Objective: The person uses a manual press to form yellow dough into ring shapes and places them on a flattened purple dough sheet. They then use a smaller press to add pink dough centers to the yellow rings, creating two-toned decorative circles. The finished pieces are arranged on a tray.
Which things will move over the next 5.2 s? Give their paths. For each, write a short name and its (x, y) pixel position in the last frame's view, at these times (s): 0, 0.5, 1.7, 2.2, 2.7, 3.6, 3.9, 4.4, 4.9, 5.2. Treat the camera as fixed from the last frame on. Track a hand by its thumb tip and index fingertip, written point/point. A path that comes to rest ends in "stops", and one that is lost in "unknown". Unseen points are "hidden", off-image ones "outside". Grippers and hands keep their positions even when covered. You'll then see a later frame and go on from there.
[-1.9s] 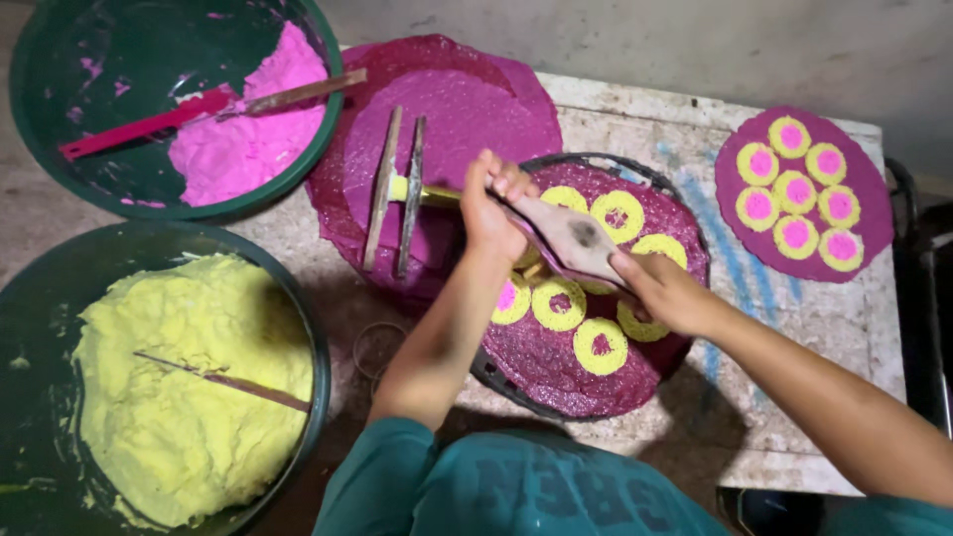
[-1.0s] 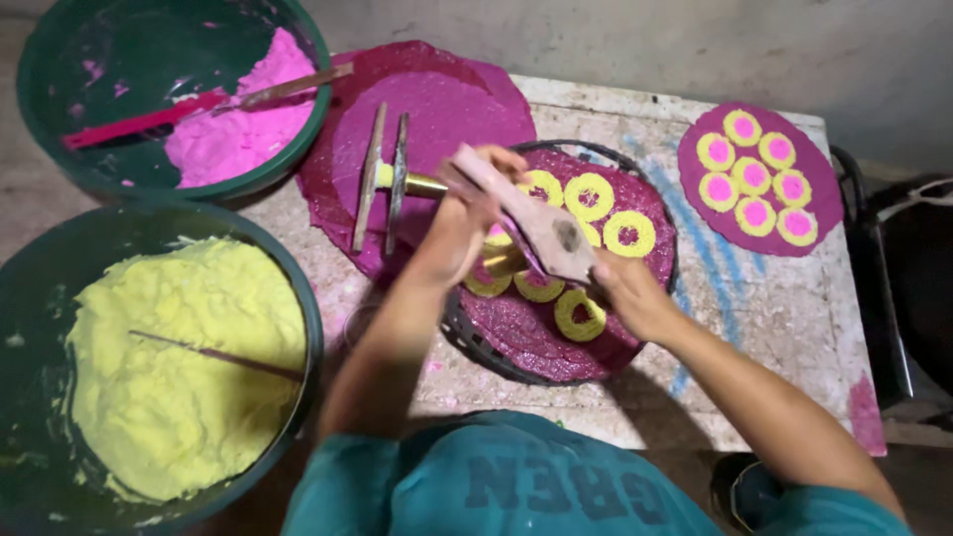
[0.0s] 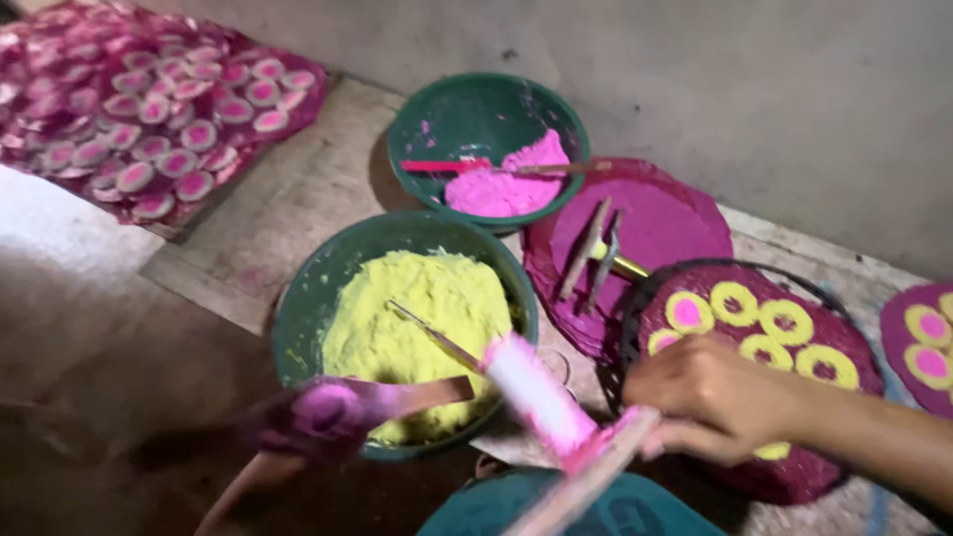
wooden press for pink dough: (551, 417) (371, 183) (382, 139) (440, 198) (400, 278) (381, 284) (388, 271) (412, 282) (394, 278) (334, 255)
wooden-handled knife for pink dough: (551, 170) (551, 170) (513, 181) (512, 178) (472, 262) (470, 267) (458, 271) (541, 268) (450, 257) (455, 235)
left hand: (452, 489)/(464, 471) (396, 218)/(407, 191) (406, 151)/(407, 152) (453, 221)/(436, 175) (420, 265)/(412, 244) (410, 273)/(387, 228) (401, 277)/(392, 231) (439, 275)/(436, 244) (416, 276)/(407, 233) (370, 255)/(363, 234)
right hand: (636, 442)/(635, 414) (511, 104)/(503, 65) (526, 179)/(510, 176) (527, 189)/(517, 186) (509, 266)/(478, 245) (509, 274)/(486, 252) (494, 278)/(473, 258) (472, 284)/(455, 269) (481, 266)/(455, 246) (494, 248)/(472, 226)

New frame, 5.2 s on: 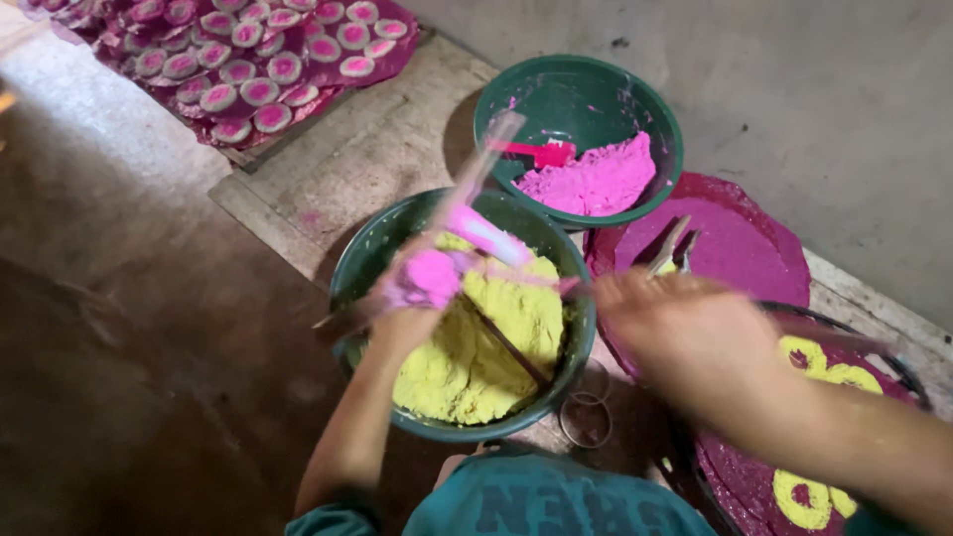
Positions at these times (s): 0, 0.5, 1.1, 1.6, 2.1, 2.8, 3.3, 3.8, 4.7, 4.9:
wooden press for pink dough: (429, 272) (445, 263) (430, 259) (443, 232) (385, 221) (681, 477) (901, 530) outside outside outside
wooden-handled knife for pink dough: (563, 284) (538, 308) (587, 193) (557, 205) (573, 176) (612, 206) stops
left hand: (464, 281)/(461, 257) (470, 279)/(450, 235) (441, 290)/(451, 275) (461, 274)/(467, 244) (421, 251)/(421, 232) (652, 490)/(658, 449) outside/(880, 518) (904, 440)/outside (908, 410)/(945, 424) (935, 422)/outside
right hand: (613, 314)/(591, 284) (556, 332)/(535, 297) (618, 216)/(601, 183) (583, 214)/(568, 189) (592, 187)/(584, 168) outside outside outside outside outside

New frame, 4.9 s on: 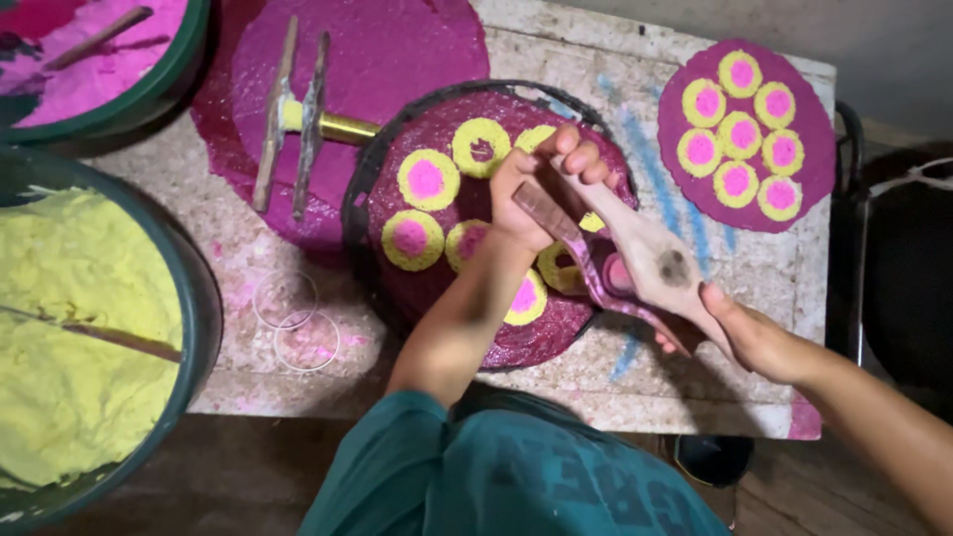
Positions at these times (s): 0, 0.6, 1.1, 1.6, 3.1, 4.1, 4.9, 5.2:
wooden press for pink dough: (637, 265) (608, 236) (562, 195) (550, 148) (571, 128) (617, 176) (575, 57) (588, 72)
left hand: (533, 160)/(558, 153) (514, 124)/(540, 133) (455, 77)/(477, 93) (425, 27)/(453, 29) (457, 18)/(477, 31) (529, 68)/(542, 86) (361, 213)/(357, 194) (375, 212)/(368, 194)
right hand: (710, 287)/(656, 319) (663, 262)/(638, 296) (613, 216)/(608, 249) (613, 165)/(573, 201) (619, 131)/(618, 173) (668, 189)/(666, 221) (609, 96)/(636, 93) (633, 116)/(642, 94)

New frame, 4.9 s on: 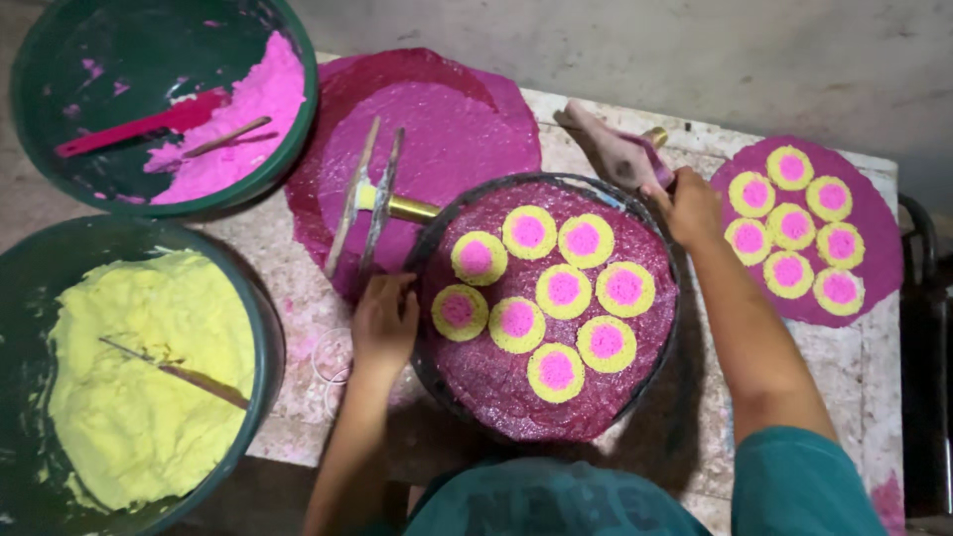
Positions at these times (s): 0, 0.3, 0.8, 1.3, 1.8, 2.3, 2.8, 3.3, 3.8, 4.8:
wooden press for yellow dough: (369, 198) (369, 198) (369, 198) (369, 198) (369, 198) (369, 198) (369, 198) (369, 198) (369, 198) (640, 290)
dark purple sheet with dough rings: (543, 305) (543, 305) (543, 305) (549, 312) (546, 307) (634, 320) (800, 336) stops
thin white ring mold: (334, 359) (334, 359) (334, 359) (334, 359) (334, 359) (334, 359) (334, 359) (334, 359) (334, 359) (449, 356)
left hand: (412, 290)/(410, 273) (425, 288)/(420, 272) (444, 277)/(436, 272) (439, 286)/(436, 264) (441, 292)/(450, 266) (571, 276)/(592, 242) (753, 269)/(775, 249) (494, 300)/(494, 270) (350, 398)/(322, 376) (418, 360)/(411, 352)
right hand: (648, 190)/(675, 188) (671, 209)/(680, 190) (672, 315)/(685, 297) (656, 322)/(676, 312) (660, 311)/(669, 309) (797, 351)/(801, 336) outside (822, 343)/(827, 332) (403, 266)/(405, 243) (681, 407)/(622, 348)

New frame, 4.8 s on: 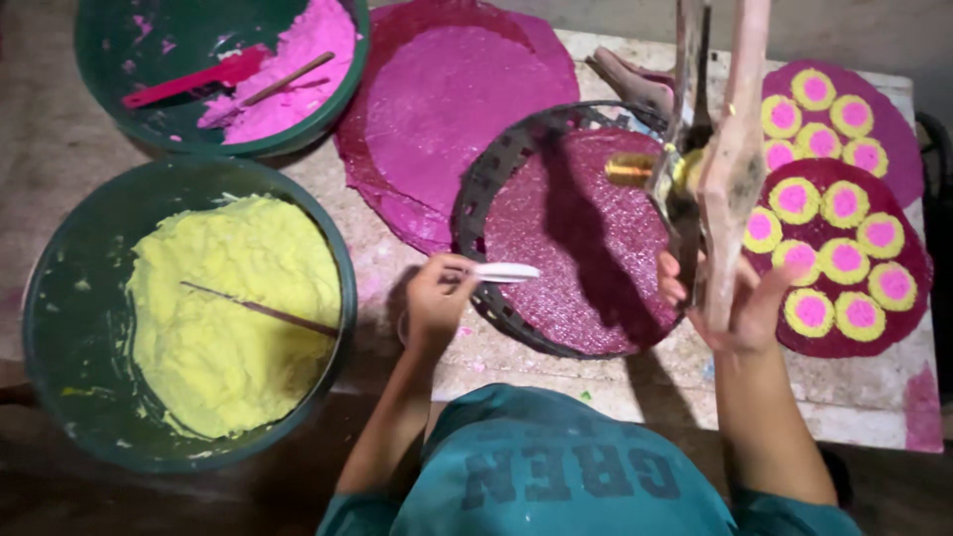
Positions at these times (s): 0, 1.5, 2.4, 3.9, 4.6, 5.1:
wooden press for yellow dough: (707, 171) (562, 248) (635, 201) (721, 504) (246, 478) outside
wooden-handled knife for yellow dough: (261, 308) (261, 308) (261, 308) (261, 308) (261, 308) (232, 277)
thin white ring mold: (503, 272) (553, 197) stops
left hand: (474, 278)/(467, 270) (454, 186)/(476, 206) (521, 204)/(530, 187) (707, 516)/(718, 488) (265, 528)/(300, 485) (18, 406)/outside
right hand: (756, 270)/(690, 229) (601, 253)/(618, 270) (687, 221)/(689, 248) outside/(860, 496) (499, 417)/(479, 401) (227, 316)/(221, 292)

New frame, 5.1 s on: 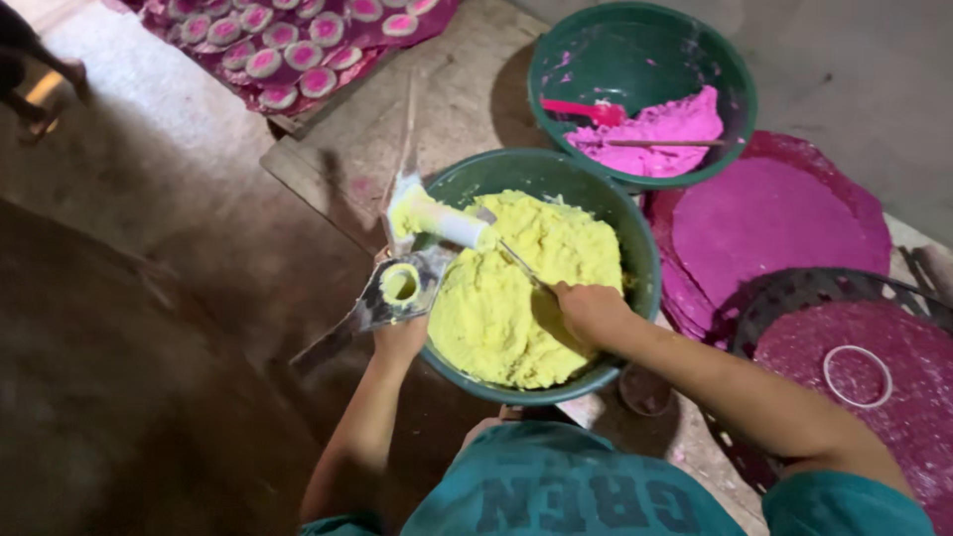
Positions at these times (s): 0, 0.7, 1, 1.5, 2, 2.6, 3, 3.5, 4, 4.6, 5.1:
wooden press for yellow dough: (405, 275) (395, 278) (394, 272) (468, 296) (488, 301) (478, 264) (488, 263) (484, 298) (507, 307) (477, 258) (465, 260)
wooden-handled knife for yellow dough: (539, 278) (483, 275) (512, 326) (579, 305) (574, 311) (580, 285) (589, 298) (560, 307) (542, 313) (569, 311) (632, 259)
left hand: (433, 288)/(423, 270) (426, 272)/(400, 248) (424, 266)/(397, 243) (496, 305)/(476, 254) (517, 315)/(512, 274) (512, 275)/(489, 231) (501, 261)/(475, 212) (504, 323)/(501, 278) (517, 317)/(517, 262) (510, 274)/(495, 228) (488, 286)/(485, 257)
right hand: (563, 311)/(567, 291) (495, 282)/(494, 276) (529, 334)/(505, 325) (621, 308)/(597, 303) (632, 342)/(607, 313) (603, 322)/(590, 296) (614, 317)/(599, 309) (621, 333)/(602, 311) (588, 335)/(576, 316) (595, 335)/(583, 305) (645, 289)/(631, 255)

